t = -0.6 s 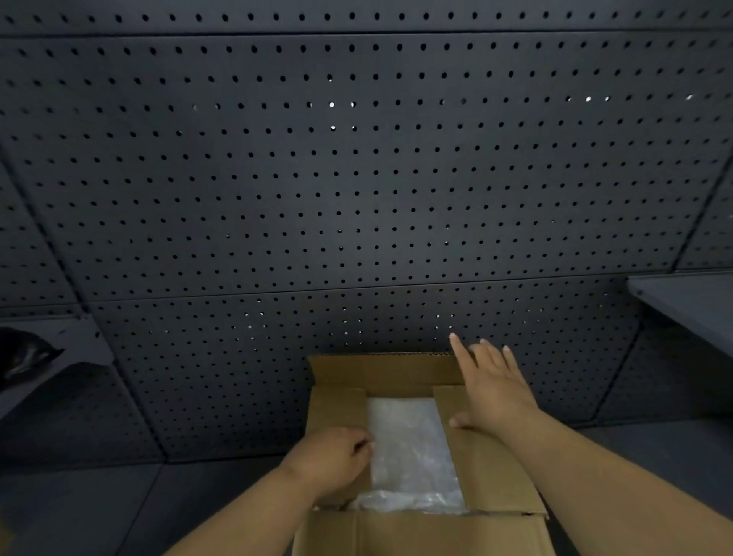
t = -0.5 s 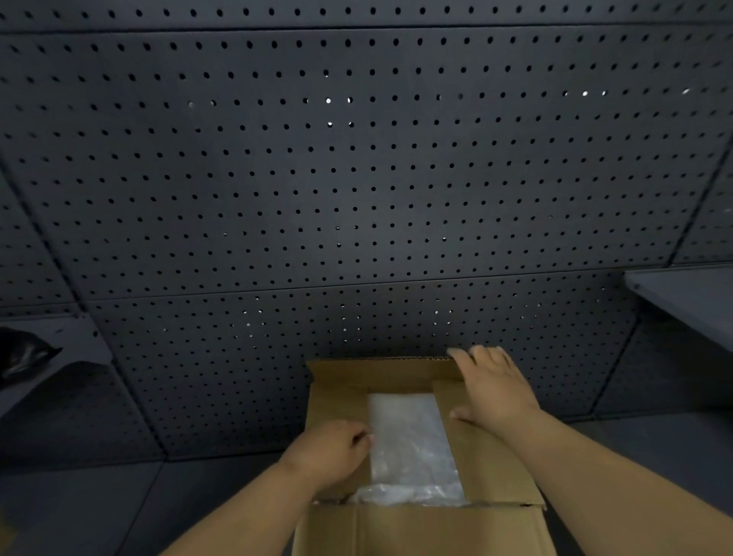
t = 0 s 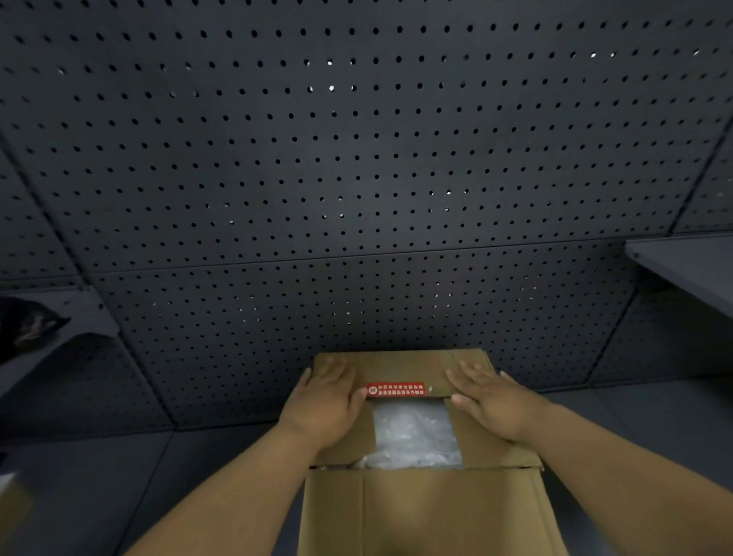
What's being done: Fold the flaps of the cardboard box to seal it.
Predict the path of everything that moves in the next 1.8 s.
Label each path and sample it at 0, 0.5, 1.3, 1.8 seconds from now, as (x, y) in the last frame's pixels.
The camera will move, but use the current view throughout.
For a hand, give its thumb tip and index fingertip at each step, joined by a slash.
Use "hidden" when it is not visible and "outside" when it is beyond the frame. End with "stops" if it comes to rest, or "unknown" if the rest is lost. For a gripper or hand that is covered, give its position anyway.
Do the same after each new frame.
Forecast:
brown cardboard box: (421, 455) (418, 462) (419, 441) (415, 435)
left hand: (363, 386)/(354, 360) (360, 384)/(354, 369) (364, 349)/(354, 366) (381, 391)/(362, 365)
right hand: (451, 393)/(445, 365) outside/(401, 443) (440, 406)/(423, 346) (429, 386)/(432, 354)

